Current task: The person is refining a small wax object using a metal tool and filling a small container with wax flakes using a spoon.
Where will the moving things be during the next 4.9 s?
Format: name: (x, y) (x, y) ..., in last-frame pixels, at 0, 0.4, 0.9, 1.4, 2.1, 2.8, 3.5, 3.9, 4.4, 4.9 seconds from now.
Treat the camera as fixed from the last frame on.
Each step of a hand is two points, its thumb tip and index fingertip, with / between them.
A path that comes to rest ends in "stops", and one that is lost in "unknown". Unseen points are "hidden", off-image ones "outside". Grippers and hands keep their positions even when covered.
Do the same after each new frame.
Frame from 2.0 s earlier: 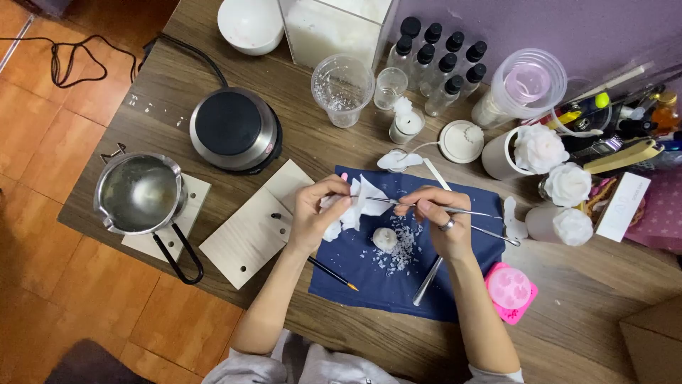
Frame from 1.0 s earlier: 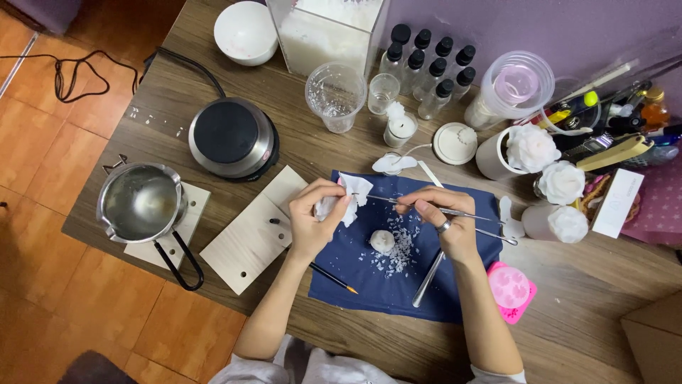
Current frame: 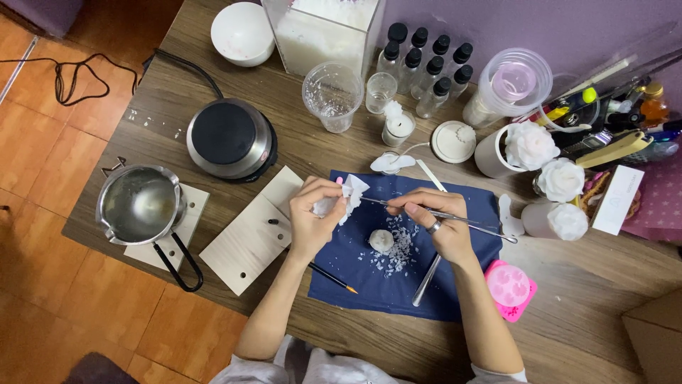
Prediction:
slim metal carving tool: (429, 211) (423, 214) (426, 212) (403, 198) (363, 195) (343, 185) (301, 150) stops
small white wax flower: hidden hidden hidden (337, 174) (308, 170) (294, 158) (254, 144) stops
crumpled white tissue: (346, 197) (340, 194) (335, 199) (321, 195) stops
left hand: (346, 198)/(347, 196) (337, 194)/(340, 195) (328, 190)/(328, 194) (322, 185)/(341, 163) (298, 168)/(314, 153) (270, 169)/(294, 149) (263, 179)/(277, 156) (266, 177)/(279, 154) (268, 177)/(283, 153) (285, 170)/(292, 156)
right hand: (405, 203)/(389, 206) (398, 203)/(383, 206) (409, 201)/(392, 200) (391, 187)/(379, 187) (345, 184)/(338, 184) (324, 173)/(320, 169) (292, 145)/(281, 144) (291, 140)/(280, 141) (293, 140)/(283, 140) (286, 141)/(277, 143)

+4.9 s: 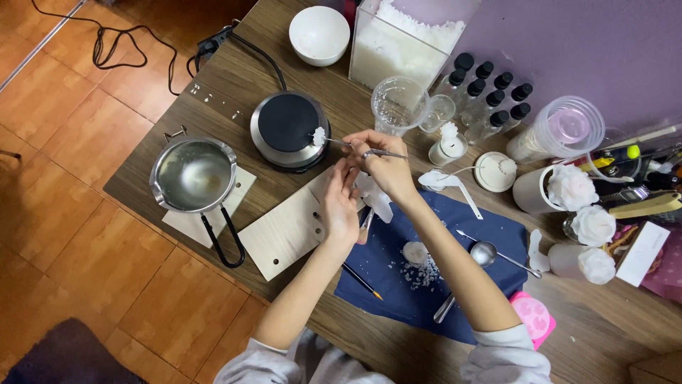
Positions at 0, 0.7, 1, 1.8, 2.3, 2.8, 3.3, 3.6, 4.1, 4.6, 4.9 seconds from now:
slim metal carving tool: (364, 148) (365, 148) (365, 147) (372, 158) (355, 175) (366, 154) (368, 145) (369, 143) (364, 144) (365, 153) (369, 152)
left hand: (336, 169)/(342, 157) (357, 174)/(358, 167) (360, 177)/(359, 166) (344, 174)/(353, 168) (351, 178)/(357, 185) (358, 178)/(362, 179) (360, 182)/(363, 179) stops
right hand: (350, 141)/(340, 141) (354, 141)/(345, 140) (354, 142)/(345, 141) (352, 152)/(349, 145) (347, 185)/(334, 166) (352, 145)/(340, 139) (355, 138)/(341, 136) (355, 137)/(341, 136) (351, 140)/(339, 137) (352, 147)/(340, 142) (355, 145)/(342, 141)

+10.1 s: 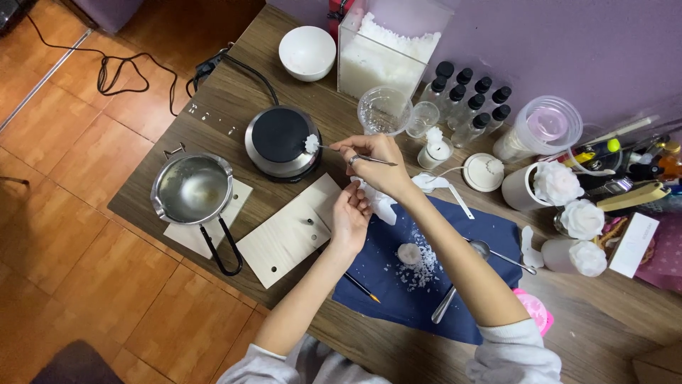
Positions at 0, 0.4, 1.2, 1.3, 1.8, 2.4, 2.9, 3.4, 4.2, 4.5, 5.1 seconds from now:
slim metal carving tool: (355, 155) (354, 155) (352, 157) (352, 157) (353, 157) (355, 157) (355, 155) (370, 162) (428, 218) stops
small white wax flower: (311, 143) (311, 143) (312, 143) (312, 143) (312, 144) (313, 143) (314, 143) (321, 144) (393, 227) (394, 231) (391, 233)
left hand: (355, 186)/(357, 184) (354, 186)/(357, 184) (354, 186)/(357, 184) (354, 186)/(358, 184) (355, 187)/(358, 184) (357, 187)/(359, 184) (356, 186)/(358, 184) (353, 183)/(357, 183) (405, 238)/(392, 207) (408, 237)/(396, 212) (403, 238)/(393, 214)
right hand: (343, 151)/(332, 149) (343, 152)/(332, 148) (343, 154)/(332, 150) (342, 154)/(332, 150) (344, 157)/(333, 152) (343, 154)/(334, 151) (344, 153)/(334, 150) (360, 154)/(351, 146) (438, 210)/(424, 216) stops

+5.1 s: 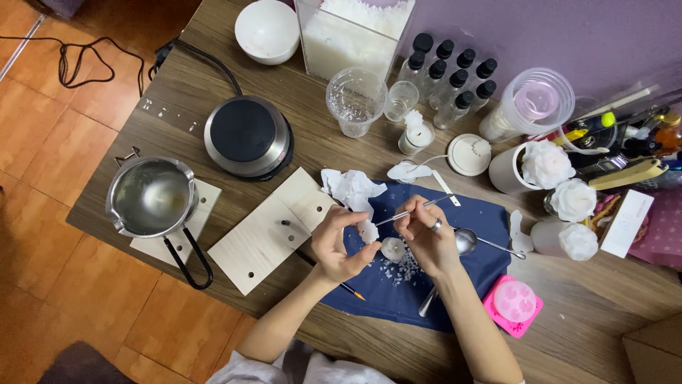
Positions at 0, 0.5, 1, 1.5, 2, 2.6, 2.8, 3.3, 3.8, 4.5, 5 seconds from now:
slim metal carving tool: (411, 211) (412, 211) (413, 211) (412, 211) (413, 210) (413, 210) (413, 208) (447, 214) (449, 243) (430, 274) (427, 280)
small white wax flower: (368, 231) (371, 234) (368, 234) (368, 232) (367, 232) (364, 227) (353, 221) (340, 193) (341, 199) (346, 205) (352, 210)
left hand: (379, 239)/(367, 214) (382, 241)/(370, 215) (380, 240)/(367, 215) (378, 240)/(366, 215) (381, 241)/(368, 215) (371, 236)/(360, 212) (361, 232)/(353, 207) (328, 194)/(352, 184) (327, 199)/(354, 195) (332, 205)/(359, 196) (341, 212)/(366, 201)
right hand: (418, 201)/(408, 210) (421, 199)/(406, 209) (421, 200)/(409, 209) (421, 203)/(411, 208) (421, 204)/(412, 207) (420, 208)/(413, 209) (423, 208)/(417, 207) (458, 209)/(448, 210) (430, 239)/(425, 236) (400, 265)/(401, 259) (411, 276)/(404, 264)

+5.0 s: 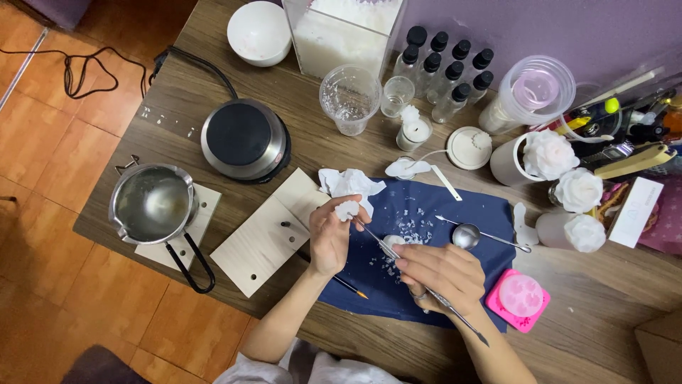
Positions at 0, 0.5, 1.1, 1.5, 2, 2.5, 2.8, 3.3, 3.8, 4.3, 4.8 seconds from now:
slim metal carving tool: (420, 279) (413, 282) (421, 256) (418, 224) (417, 215) (414, 214) (414, 214) (415, 218) (411, 219) (414, 225) (411, 225)
small white wax flower: (346, 210) (347, 208) (348, 211) (353, 219) (352, 219) (354, 222) (355, 223) (357, 227) (353, 224) stops
left hand: (334, 213)/(360, 200) (337, 213)/(359, 195) (349, 223)/(353, 195) (364, 228)/(351, 201) (363, 227)/(353, 204) (361, 232)/(358, 207) (361, 233)/(358, 208) (367, 238)/(363, 210) (359, 232)/(357, 208) (362, 232)/(358, 207) (356, 231)/(354, 206)
right hand: (403, 276)/(397, 263) (397, 269)/(390, 262) (405, 258)/(399, 247) (426, 218)/(404, 219) (421, 211)/(408, 212) (416, 210)/(402, 214) (416, 213)/(403, 214) (419, 207)/(409, 225) (413, 218)/(403, 219) (414, 217)/(406, 231) (409, 221)/(403, 229)

